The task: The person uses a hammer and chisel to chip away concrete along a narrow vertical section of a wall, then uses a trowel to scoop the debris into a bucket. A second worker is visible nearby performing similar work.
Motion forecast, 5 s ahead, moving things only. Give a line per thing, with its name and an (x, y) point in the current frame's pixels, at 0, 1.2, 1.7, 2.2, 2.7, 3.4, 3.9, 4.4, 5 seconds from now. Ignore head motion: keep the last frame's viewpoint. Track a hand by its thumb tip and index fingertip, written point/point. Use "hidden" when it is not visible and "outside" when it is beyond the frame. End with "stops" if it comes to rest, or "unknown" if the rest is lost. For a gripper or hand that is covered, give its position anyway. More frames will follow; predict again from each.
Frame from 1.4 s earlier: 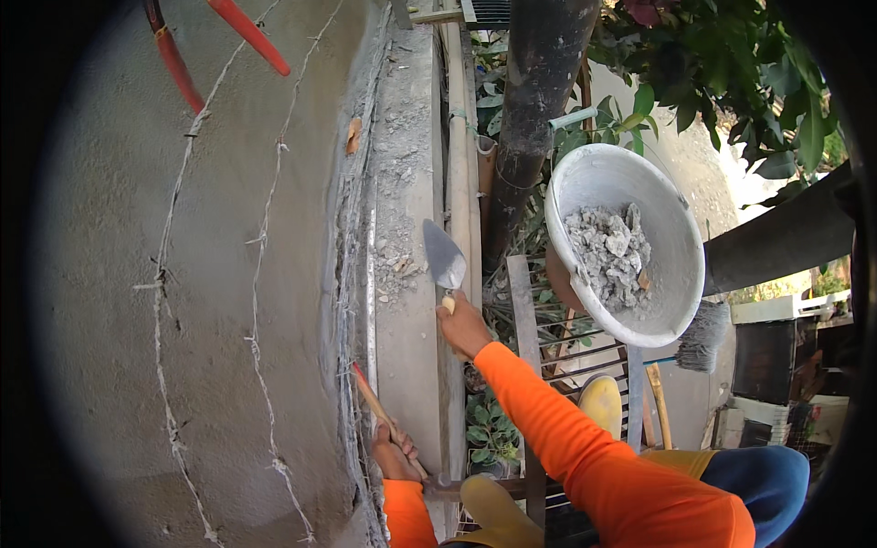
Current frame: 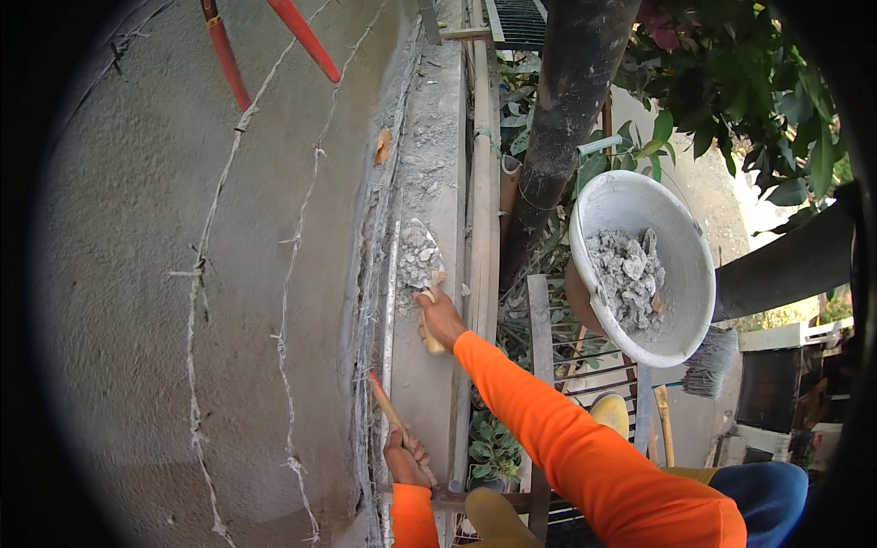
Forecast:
steel trowel with wooden handle: (426, 281) (438, 237) (464, 318) (417, 324) (427, 326) (522, 298) (434, 302) (437, 318) (472, 375)
right hand: (415, 297)/(419, 294) (448, 278)/(452, 263) (455, 361)/(465, 349) (405, 341)/(412, 336) (418, 349)/(424, 355) (529, 342)/(516, 343) (448, 341)/(448, 329) (454, 352)/(456, 337) (458, 400)/(468, 395)

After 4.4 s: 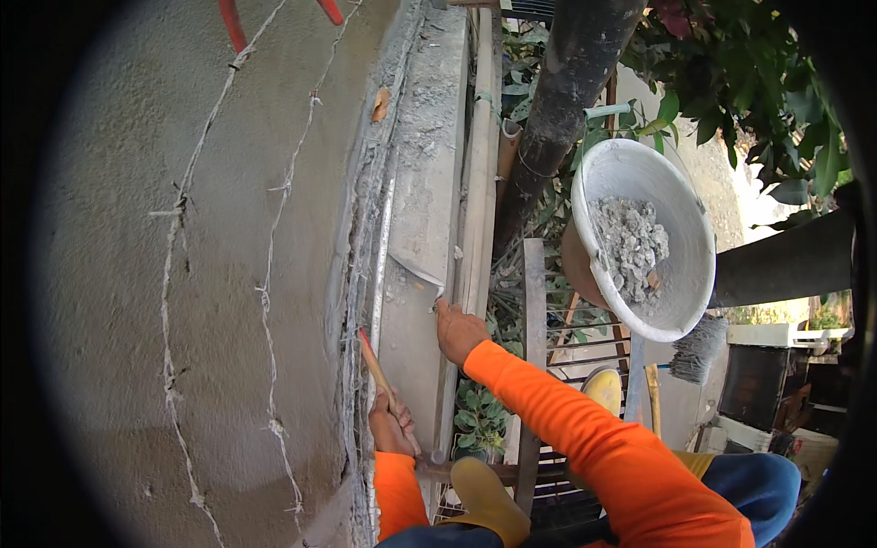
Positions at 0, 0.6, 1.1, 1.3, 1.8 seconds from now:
steel trowel with wooden handle: (429, 279) (463, 340) (441, 338) (412, 298) (412, 304)
right hand: (445, 314)/(447, 300) (447, 365)/(457, 360) (423, 362)/(428, 363) (399, 323)/(404, 322) (409, 326)/(409, 328)

